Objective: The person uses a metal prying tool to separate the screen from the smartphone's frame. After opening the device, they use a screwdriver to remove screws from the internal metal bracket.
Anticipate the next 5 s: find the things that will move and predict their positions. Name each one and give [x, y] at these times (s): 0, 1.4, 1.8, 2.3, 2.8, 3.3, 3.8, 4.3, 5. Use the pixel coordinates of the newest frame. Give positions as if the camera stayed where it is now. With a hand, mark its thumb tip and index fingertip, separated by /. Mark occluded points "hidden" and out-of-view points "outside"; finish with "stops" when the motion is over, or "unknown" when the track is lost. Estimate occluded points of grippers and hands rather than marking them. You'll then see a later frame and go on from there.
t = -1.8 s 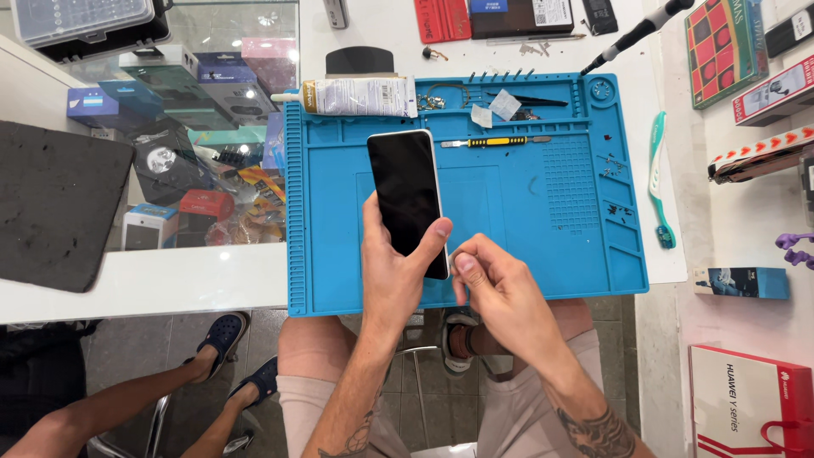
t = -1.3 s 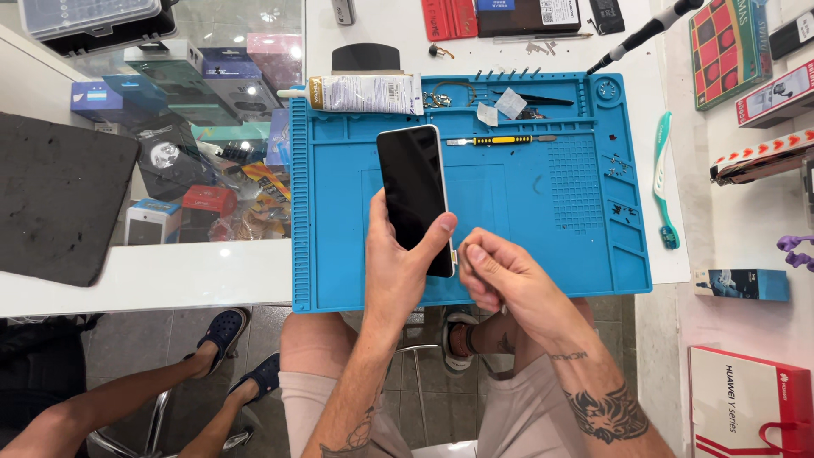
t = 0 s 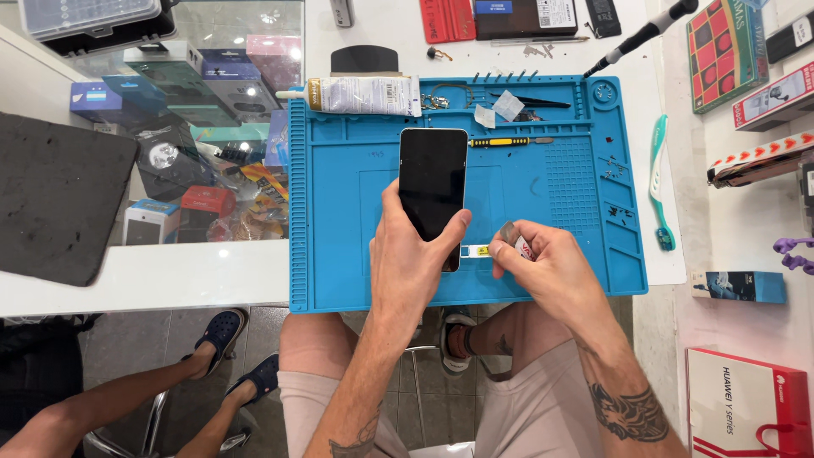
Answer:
white smartphone: [431, 198] [437, 249] [447, 243] [446, 232] [454, 227] [457, 206] [425, 230] [414, 253] [407, 201]
SIM card tray: [477, 252] [441, 167] stops
flat metal prying tool: [519, 244] [500, 176] [503, 245] [522, 236] [546, 239] [550, 211] [497, 318] [496, 297] [494, 267]
left hand: [472, 215]/[408, 178] [446, 287]/[422, 215] [441, 281]/[438, 204] [425, 270]/[423, 205] [405, 258]/[402, 214] [402, 219]/[395, 204] [397, 218]/[380, 188] [408, 225]/[411, 190] [447, 223]/[416, 198]
right hand: [492, 246]/[493, 263] [466, 180]/[467, 174] [488, 264]/[469, 204] [498, 260]/[492, 199] [509, 250]/[509, 208] [512, 205]/[509, 191] [459, 300]/[470, 281] [475, 210]/[450, 205] [443, 253]/[450, 237]

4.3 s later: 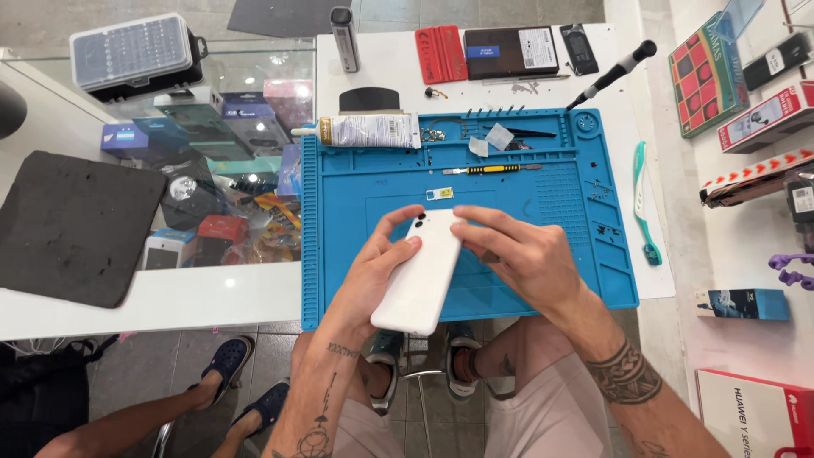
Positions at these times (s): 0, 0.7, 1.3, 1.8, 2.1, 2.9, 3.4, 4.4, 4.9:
white smartphone: [420, 271] [414, 223] [404, 198] [407, 199] [406, 199] [406, 199] [407, 200] [409, 204] [424, 216]
flat metal prying tool: [495, 311] [493, 283] [468, 255] [466, 260] [468, 260] [468, 261] [465, 258] hidden hidden
left hand: [414, 246]/[417, 214] [450, 242]/[422, 221] [432, 210]/[406, 189] [439, 215]/[408, 190] [439, 217]/[407, 193] [441, 217]/[407, 192] [444, 220]/[408, 196] [442, 221]/[411, 203] [461, 237]/[427, 214]
right hand: [475, 231]/[452, 226] [446, 270]/[453, 256] [459, 251]/[454, 266] [461, 256]/[450, 269] [462, 256]/[452, 269] [461, 257]/[451, 268] [459, 256]/[450, 269] [459, 247]/[452, 262] [465, 220]/[458, 234]

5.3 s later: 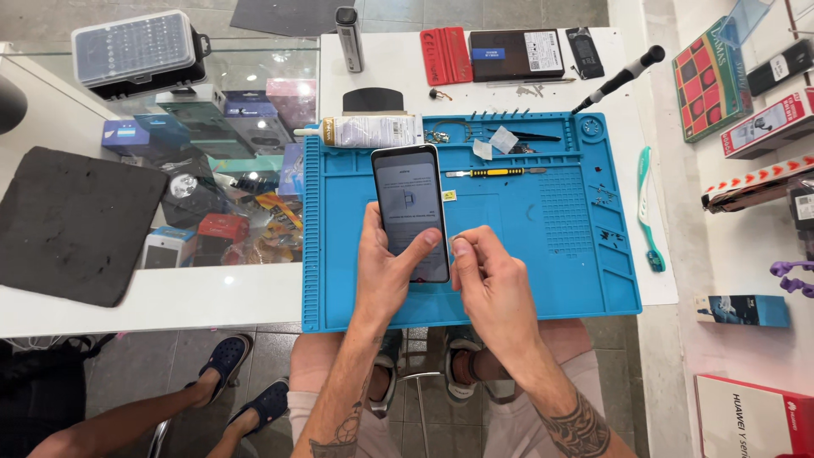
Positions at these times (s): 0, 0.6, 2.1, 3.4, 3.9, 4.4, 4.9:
white smartphone: [411, 214] [405, 213] [423, 218] [433, 245] [438, 243] [434, 242] [435, 256]
flat metal prying tool: [454, 247] hidden hidden hidden hidden hidden [475, 231]
left hand: [440, 229]/[410, 213] [433, 224]/[406, 211] [455, 237]/[422, 219] [461, 236]/[432, 237] [459, 238]/[440, 228] [475, 210]/[433, 211] [473, 219]/[432, 226]
right hand: [463, 245]/[453, 260] [457, 260]/[448, 279] [468, 223]/[460, 239] [479, 219]/[467, 239] [485, 224]/[472, 238] stops

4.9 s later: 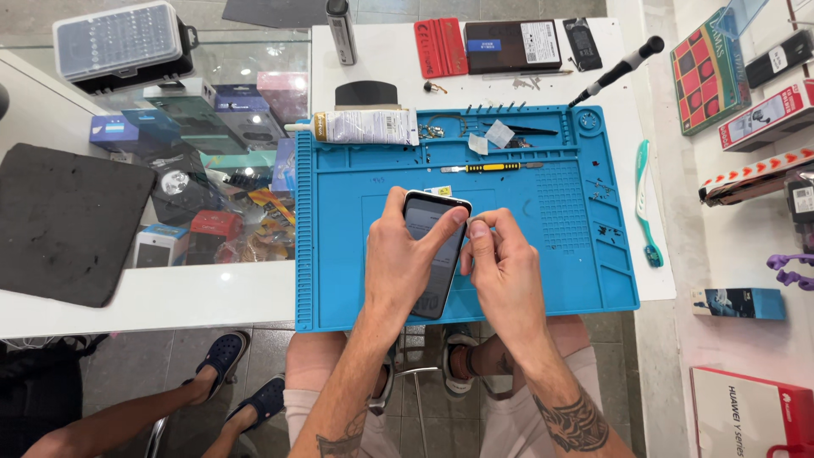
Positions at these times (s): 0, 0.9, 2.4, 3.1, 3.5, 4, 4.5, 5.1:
white smartphone: [430, 252] [428, 252] [447, 255] [430, 235] [421, 244] [427, 244] [435, 250] [432, 263]
left hand: [468, 214]/[426, 222] [463, 216]/[423, 222] [485, 243]/[436, 242] [470, 250]/[441, 218] [474, 254]/[449, 225] [474, 258]/[451, 229] [468, 264]/[438, 241] [459, 274]/[430, 258]
right hand: [479, 224]/[466, 238] [479, 216]/[464, 233] [503, 227]/[506, 246] [488, 244]/[493, 267] [489, 253]/[500, 268] [493, 258]/[502, 271] [485, 260]/[487, 275] [487, 269]/[495, 291]

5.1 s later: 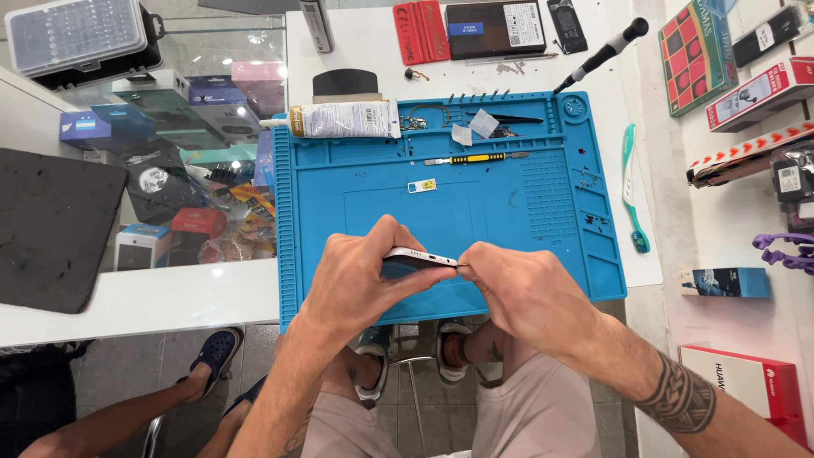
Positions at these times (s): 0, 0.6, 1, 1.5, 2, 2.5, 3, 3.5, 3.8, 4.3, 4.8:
white smartphone: [415, 261] [415, 258] [410, 257] [418, 258] [410, 263] [410, 271] [405, 270] [402, 272] [400, 276] stops
left hand: [443, 271]/[412, 256] [441, 270]/[413, 254] [441, 268]/[412, 251] [447, 266]/[435, 250] [465, 262]/[455, 248] [472, 266]/[460, 260] [466, 261]/[452, 261] [462, 267]/[453, 259] [461, 275]/[452, 265] [463, 275]/[450, 267] [464, 283]/[455, 271]
right hand: [471, 265]/[480, 288] [479, 260]/[470, 278] [477, 256]/[473, 272] [466, 257]/[474, 263] [482, 253]/[479, 258] [496, 259]/[490, 266] [488, 257]/[478, 267] [484, 263]/[476, 272] [487, 270]/[483, 275] [484, 266]/[474, 274] [489, 257]/[481, 268]

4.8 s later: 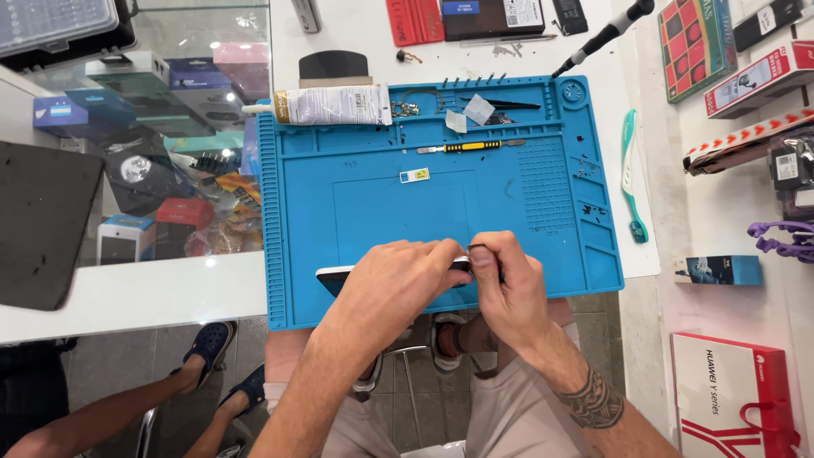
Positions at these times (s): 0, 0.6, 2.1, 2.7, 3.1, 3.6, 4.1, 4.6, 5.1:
white smartphone: [394, 274] [418, 257] [351, 216] [359, 221] [357, 221] [366, 213] stops
flat metal prying tool: [477, 248] [505, 249] [451, 280] [447, 285] [439, 287] [435, 275] [425, 270] [429, 279] [423, 273]
left hand: [458, 277]/[448, 265] [326, 241]/[276, 211] [391, 230]/[351, 202] [403, 237]/[361, 218] [399, 233]/[357, 224] [399, 217]/[369, 214] [392, 212]/[365, 211] stops
right hand: [483, 250]/[475, 261] [479, 255]/[476, 248] [444, 284]/[437, 277] [438, 281]/[432, 281] [429, 284]/[426, 289] [429, 272]/[424, 287] [425, 277]/[428, 288] [426, 280]/[423, 298] [426, 279]/[432, 297]

